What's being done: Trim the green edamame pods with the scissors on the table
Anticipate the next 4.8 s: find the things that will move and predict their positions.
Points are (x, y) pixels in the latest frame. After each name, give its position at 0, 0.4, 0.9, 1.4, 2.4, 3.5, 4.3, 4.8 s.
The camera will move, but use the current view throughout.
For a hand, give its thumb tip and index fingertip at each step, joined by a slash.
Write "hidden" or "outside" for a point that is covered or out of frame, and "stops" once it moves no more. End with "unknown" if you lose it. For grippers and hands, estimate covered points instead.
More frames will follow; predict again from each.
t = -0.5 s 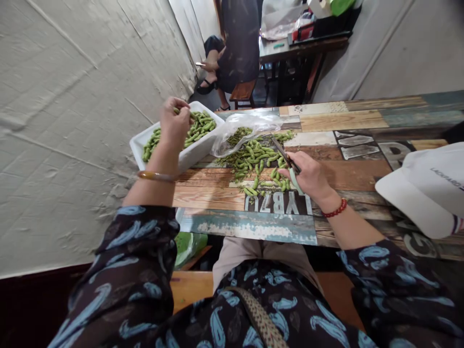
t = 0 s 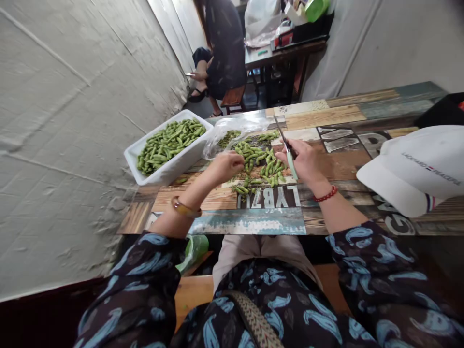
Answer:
scissors with pale green handles: (287, 149) (293, 146) (277, 156) (280, 153) (292, 142) (270, 166) (272, 168) (269, 164)
small handful of edamame pods: hidden hidden hidden hidden (254, 168) (248, 160) (247, 162) (245, 158)
left hand: (240, 164)/(242, 166) (234, 175)/(236, 176) (181, 183)/(185, 182) (194, 150)/(192, 147) (258, 169)/(256, 168) (254, 161)/(255, 162) (252, 163)/(249, 165) (251, 159)/(249, 159)
right hand: (275, 153)/(277, 143) (280, 151)/(282, 141) (270, 161)/(271, 153) (272, 159)/(274, 147) (286, 139)/(282, 138) (259, 177)/(259, 161) (263, 175)/(264, 165) (261, 177)/(260, 158)

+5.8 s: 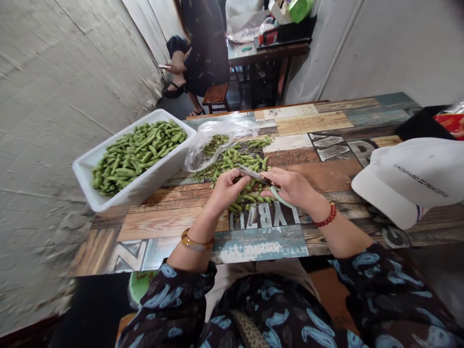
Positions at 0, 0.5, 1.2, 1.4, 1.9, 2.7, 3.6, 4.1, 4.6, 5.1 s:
scissors with pale green handles: (267, 183) (275, 169) (275, 168) (272, 173) (266, 179) (266, 181) (267, 177) (266, 178) (275, 174) (271, 172)
small handful of edamame pods: (241, 177) (248, 173) (245, 177) (241, 175) (239, 177) (238, 176) (230, 175) (238, 179) (224, 175) (228, 177)
left hand: (251, 178)/(251, 181) (249, 176)/(255, 172) (252, 182)/(251, 180) (252, 176)/(250, 172) (251, 176)/(253, 174) (251, 176)/(253, 178) (241, 170)/(233, 172) (250, 173)/(243, 178) (228, 165)/(223, 167) (234, 176)/(236, 175)
right hand: (262, 194)/(258, 179) (266, 177)/(266, 162) (266, 177)/(267, 163) (263, 185)/(263, 166) (260, 194)/(256, 171) (260, 195)/(255, 175) (260, 191)/(258, 170) (258, 193)/(256, 174) (264, 183)/(263, 166) (263, 183)/(262, 168)

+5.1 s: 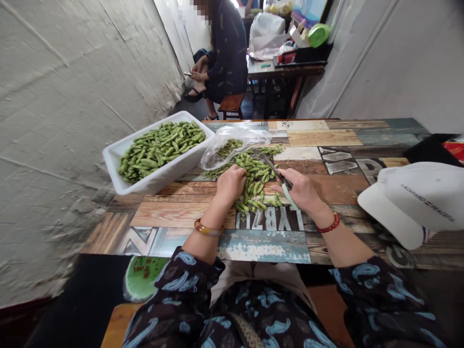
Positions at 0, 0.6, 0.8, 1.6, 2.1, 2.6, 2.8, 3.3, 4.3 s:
scissors with pale green handles: (281, 178) (280, 179) (279, 178) (274, 186) stops
small handful of edamame pods: (239, 178) (240, 178) (243, 176) (247, 180) (247, 177) (248, 176) (248, 178) (250, 177) (252, 180)
left hand: (245, 178)/(246, 178) (245, 179)/(246, 176) (252, 176)/(252, 175) (263, 185)/(262, 184) (260, 178)/(260, 178) (261, 177)/(258, 181) (263, 178)/(265, 181) (263, 179)/(263, 182) (264, 176)/(258, 178)
right hand: (272, 187)/(273, 173) (272, 188)/(272, 173) (271, 189)/(273, 173) (267, 201)/(266, 183) (268, 197)/(268, 177) (268, 197)/(266, 177) (268, 198)/(265, 178) (267, 198)/(266, 182) (265, 198)/(267, 178)

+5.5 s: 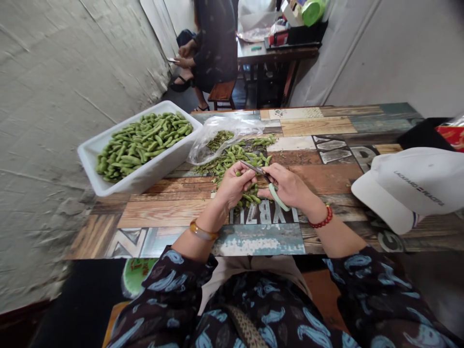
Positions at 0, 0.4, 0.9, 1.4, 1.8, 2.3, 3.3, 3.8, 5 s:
scissors with pale green handles: (267, 179) (269, 180) (278, 170) (272, 173) (273, 172) (268, 176) (268, 180) (268, 180) (272, 173)
small handful of edamame pods: (245, 175) (245, 175) (235, 172) (239, 174) (237, 170) (241, 173) (241, 174) (242, 174) (237, 173)
left hand: (260, 171)/(250, 173) (262, 172)/(253, 175) (241, 161)/(239, 163) (248, 175)/(246, 176) (249, 171)/(244, 171) (256, 173)/(256, 174) (255, 175)/(253, 178) (257, 173)/(250, 178) (244, 161)/(245, 166)
right hand: (257, 194)/(259, 174) (260, 193)/(261, 179) (268, 178)/(269, 168) (263, 182)/(265, 169) (264, 183)/(265, 168) (262, 194)/(260, 172) (261, 198)/(259, 177) (261, 194)/(260, 179) (263, 185)/(264, 168)

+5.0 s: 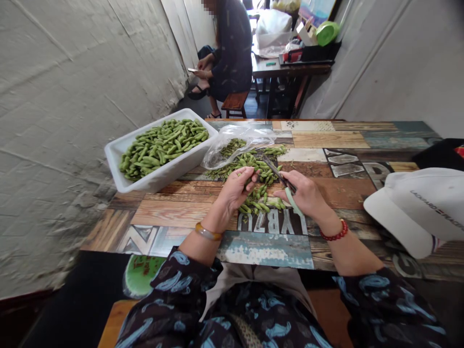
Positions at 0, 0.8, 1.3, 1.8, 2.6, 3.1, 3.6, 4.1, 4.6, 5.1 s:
scissors with pale green handles: (283, 182) (279, 186) (289, 180) (290, 180) (300, 176) (307, 170) (304, 171) (302, 172) (305, 170) (308, 169)
small handful of edamame pods: (250, 180) (256, 183) (239, 177) (178, 126) hidden hidden hidden hidden hidden hidden
loose pile of edamame pods: (258, 180) (258, 180) (258, 180) (258, 180) (263, 185) (271, 184) (268, 194) stops
left hand: (258, 169)/(258, 173) (268, 174)/(262, 183) (248, 164)/(241, 164) (197, 133)/(194, 127) (278, 188)/(281, 175) (280, 170)/(280, 162) (294, 181)/(296, 177) (258, 198)/(259, 185) (260, 187)/(265, 178) (248, 187)/(250, 176)
right hand: (274, 193)/(276, 176) (270, 197)/(271, 182) (278, 185)/(281, 173) (278, 186)/(280, 173) (287, 177)/(289, 167) (293, 172)/(294, 163) (293, 175)/(293, 166) (291, 177)/(291, 169) (293, 175)/(293, 166) (295, 171)/(296, 162)

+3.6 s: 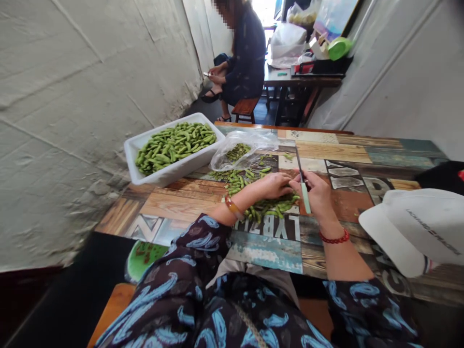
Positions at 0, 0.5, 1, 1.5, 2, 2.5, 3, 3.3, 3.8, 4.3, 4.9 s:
scissors with pale green handles: (302, 180) (300, 181) (303, 179) (306, 179) (306, 178) (288, 186) (292, 185) (305, 177) (302, 181) (295, 184) (280, 190)
loose pile of edamame pods: (267, 198) (270, 198) (272, 198) (270, 197) (276, 199) (272, 196) (278, 194) stops
small handful of edamame pods: hidden hidden hidden hidden hidden hidden hidden hidden (274, 181) (259, 183) (259, 183)
left hand: (292, 189)/(294, 185) (257, 201)/(260, 189) (260, 191)/(265, 183) (248, 190)/(251, 180) (280, 191)/(276, 172) (253, 201)/(256, 186) (268, 199)/(273, 187) (268, 178)/(272, 177) (277, 189)/(284, 190) (269, 180)/(269, 179) (272, 186)/(274, 187)
right hand: (291, 183)/(292, 174) (289, 184)/(291, 177) (291, 182)/(292, 175) (294, 179)/(295, 171) (295, 178)/(295, 173) (282, 187)/(285, 178) (282, 185)/(285, 176) (294, 178)/(294, 171) (289, 180)/(292, 171) (283, 189)/(286, 174) (271, 202)/(272, 181)

